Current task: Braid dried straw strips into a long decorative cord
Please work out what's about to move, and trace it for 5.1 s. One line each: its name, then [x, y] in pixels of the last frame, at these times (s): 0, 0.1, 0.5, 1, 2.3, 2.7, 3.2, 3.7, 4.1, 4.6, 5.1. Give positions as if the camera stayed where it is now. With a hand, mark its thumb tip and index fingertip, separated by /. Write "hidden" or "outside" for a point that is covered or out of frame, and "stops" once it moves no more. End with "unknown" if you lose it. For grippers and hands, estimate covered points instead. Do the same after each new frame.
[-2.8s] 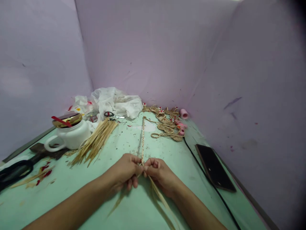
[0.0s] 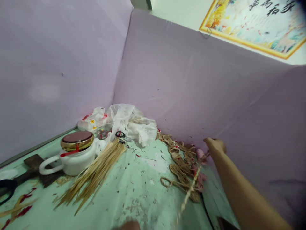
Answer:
braided straw cord: hidden [163, 185] [149, 161] [168, 157] [157, 159] [158, 155] [158, 149] [156, 148] [156, 153] [159, 152] [161, 150]

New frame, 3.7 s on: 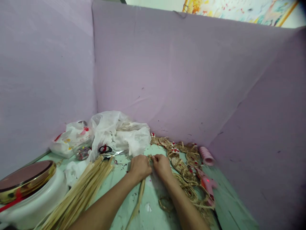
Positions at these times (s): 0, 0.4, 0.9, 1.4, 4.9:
braided straw cord: [151, 157] [151, 164] [154, 161] [155, 160] [151, 162]
left hand: [148, 163]/[147, 165] [147, 163]/[147, 165] [147, 169]/[148, 170] [150, 164]/[147, 164] [152, 169]/[151, 168]
right hand: [153, 156]/[152, 159] [156, 173]/[153, 176] [160, 168]/[158, 170] [165, 162]/[161, 157] unknown

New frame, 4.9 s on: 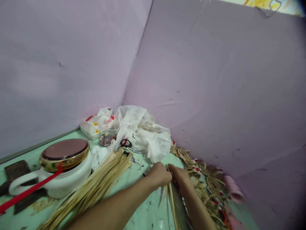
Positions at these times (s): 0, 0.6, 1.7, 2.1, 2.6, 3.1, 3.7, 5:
braided straw cord: [168, 171] [168, 168] [166, 184] [173, 172] [170, 171] [177, 178] [173, 170] [171, 171]
left hand: [169, 180]/[167, 178] [168, 177]/[167, 176] [166, 179]/[167, 181] [168, 180]/[169, 182] [166, 180]/[167, 182] [179, 178]/[174, 180] [166, 181]/[162, 185] [170, 179]/[169, 173]

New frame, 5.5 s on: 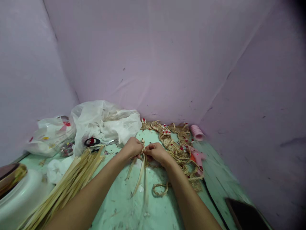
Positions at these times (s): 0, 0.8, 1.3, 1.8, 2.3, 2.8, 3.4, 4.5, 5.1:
left hand: [142, 151]/[144, 152] [143, 149]/[142, 150] [143, 149]/[142, 151] [139, 150]/[139, 152] [141, 155]/[140, 157] [146, 159]/[144, 161] [144, 151]/[141, 152] [142, 153]/[138, 152] [141, 154]/[139, 154]
right hand: [143, 151]/[146, 154] [144, 152]/[145, 153] [146, 151]/[145, 152] [144, 150]/[146, 152] [145, 151]/[145, 152] [146, 153]/[145, 153] [146, 153]/[145, 155] [148, 149]/[147, 149] [143, 152]/[143, 155]

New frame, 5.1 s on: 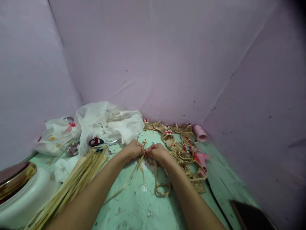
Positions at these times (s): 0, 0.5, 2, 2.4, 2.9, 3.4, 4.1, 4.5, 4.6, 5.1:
wide dried straw strip: hidden hidden hidden hidden hidden [80, 175] [124, 161] [126, 159] [130, 158] [124, 159]
left hand: [143, 154]/[142, 154] [144, 154]/[143, 155] [98, 162]/[99, 162] [98, 164]/[99, 164] [89, 157]/[91, 157] [93, 156]/[93, 155] [141, 149]/[143, 149] [128, 151]/[130, 151] [127, 156]/[129, 156] [132, 154]/[129, 157]

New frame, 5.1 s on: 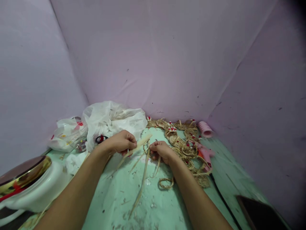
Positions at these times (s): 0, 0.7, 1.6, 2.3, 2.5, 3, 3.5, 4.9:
wide dried straw strip: [128, 154] [125, 166] [130, 165] [132, 161] [132, 164] [142, 178] [158, 174] [161, 175]
left hand: [135, 149]/[133, 152] [135, 154]/[134, 154] [146, 147]/[143, 152] [146, 150]/[143, 149] [147, 149]/[145, 149] [147, 150]/[148, 152] [145, 148]/[145, 151] [151, 150]/[149, 151]

